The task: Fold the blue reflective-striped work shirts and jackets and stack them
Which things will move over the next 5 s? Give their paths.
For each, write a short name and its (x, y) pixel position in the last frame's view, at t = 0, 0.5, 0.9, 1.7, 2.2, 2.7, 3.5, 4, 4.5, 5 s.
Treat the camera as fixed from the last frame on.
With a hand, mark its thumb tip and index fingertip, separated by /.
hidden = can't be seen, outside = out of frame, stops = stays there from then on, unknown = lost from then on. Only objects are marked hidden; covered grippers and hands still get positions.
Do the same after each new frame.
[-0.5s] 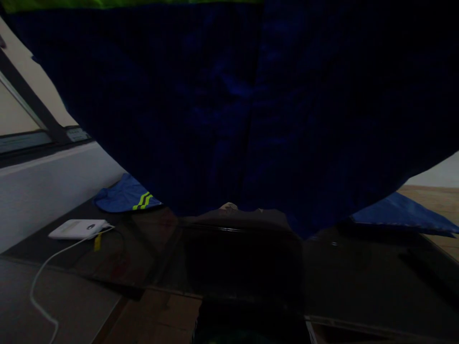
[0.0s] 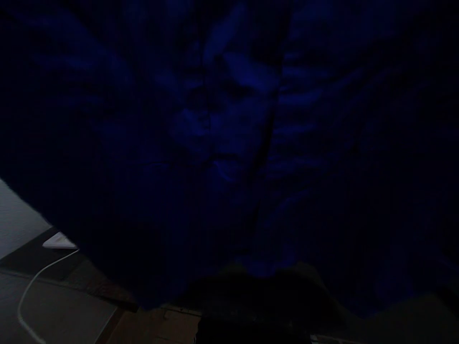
dark blue reflective-striped work shirt: hidden (259, 122) (260, 144) (256, 135) (255, 147) (255, 147) (254, 169) (251, 179) (248, 209) (241, 243)

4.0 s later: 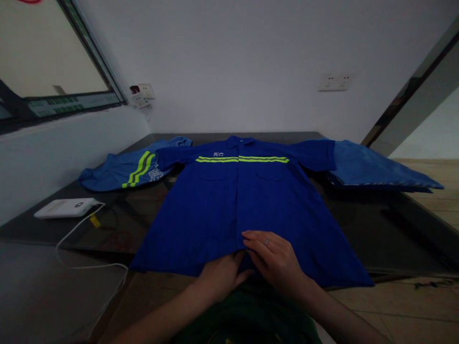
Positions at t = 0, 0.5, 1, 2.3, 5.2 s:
left hand: (248, 271)/(245, 257) (245, 317)/(257, 303) (232, 270)/(244, 256) (231, 264)/(239, 264) (235, 248)/(248, 240)
right hand: (252, 249)/(244, 246) (250, 267)/(241, 265) (251, 274)/(244, 273) (245, 263)/(240, 266) (228, 172)/(228, 165)

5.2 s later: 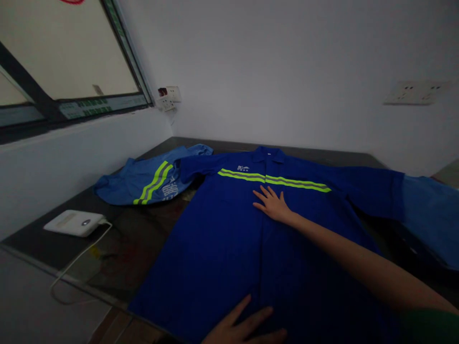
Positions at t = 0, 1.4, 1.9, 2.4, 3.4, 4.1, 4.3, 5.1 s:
dark blue reflective-striped work shirt: (262, 220) (262, 217) (264, 213) (263, 212) stops
light blue reflective-striped jacket: (148, 180) (148, 180) (145, 175) (141, 169) stops
left hand: outside (186, 167)/(186, 170) unknown
right hand: (254, 203)/(253, 191) (218, 212)/(215, 203) unknown

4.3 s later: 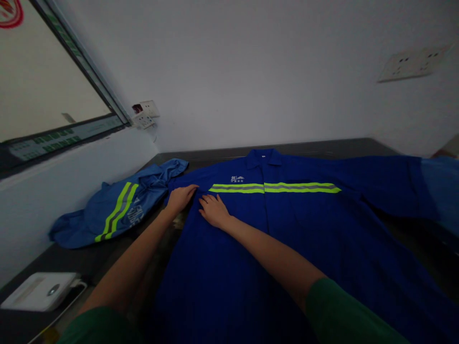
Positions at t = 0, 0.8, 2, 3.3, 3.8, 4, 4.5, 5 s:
left hand: (195, 190)/(198, 187) (195, 200)/(202, 195) (209, 197)/(211, 186) (365, 217)/(363, 209) (372, 221)/(368, 212) (365, 213)/(365, 206) (357, 208)/(359, 203) (364, 212)/(368, 203)
right hand: (200, 210)/(199, 200) (198, 213)/(198, 202) (271, 235)/(261, 231) (362, 197)/(354, 184) (364, 205)/(357, 193) (388, 204)/(373, 198) (413, 195)/(411, 183) (345, 170)/(336, 165)

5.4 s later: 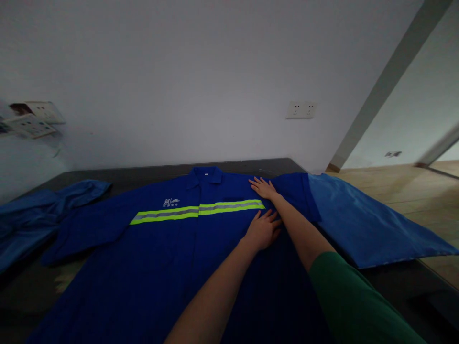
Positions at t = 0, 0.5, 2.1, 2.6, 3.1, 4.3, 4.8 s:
dark blue reflective-striped work shirt: (196, 248) (195, 250) (194, 270) (194, 270) (191, 275) (228, 280) (229, 291)
left hand: (281, 230)/(285, 222) (280, 230)/(282, 218) (188, 204)/(196, 198) (20, 259)/(19, 257) (73, 223)/(66, 225) (202, 188)/(205, 181) unknown
right hand: (252, 186)/(249, 180) (256, 175)/(251, 172) (228, 224)/(223, 220) unknown

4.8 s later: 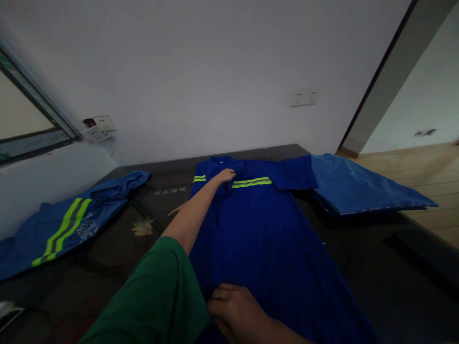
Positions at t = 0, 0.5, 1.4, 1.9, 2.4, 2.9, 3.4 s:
right hand: (213, 319)/(206, 321) outside (253, 234)/(247, 231) (243, 186)/(238, 186) (244, 195)/(244, 193) (220, 198)/(217, 195) (220, 199)/(217, 192)

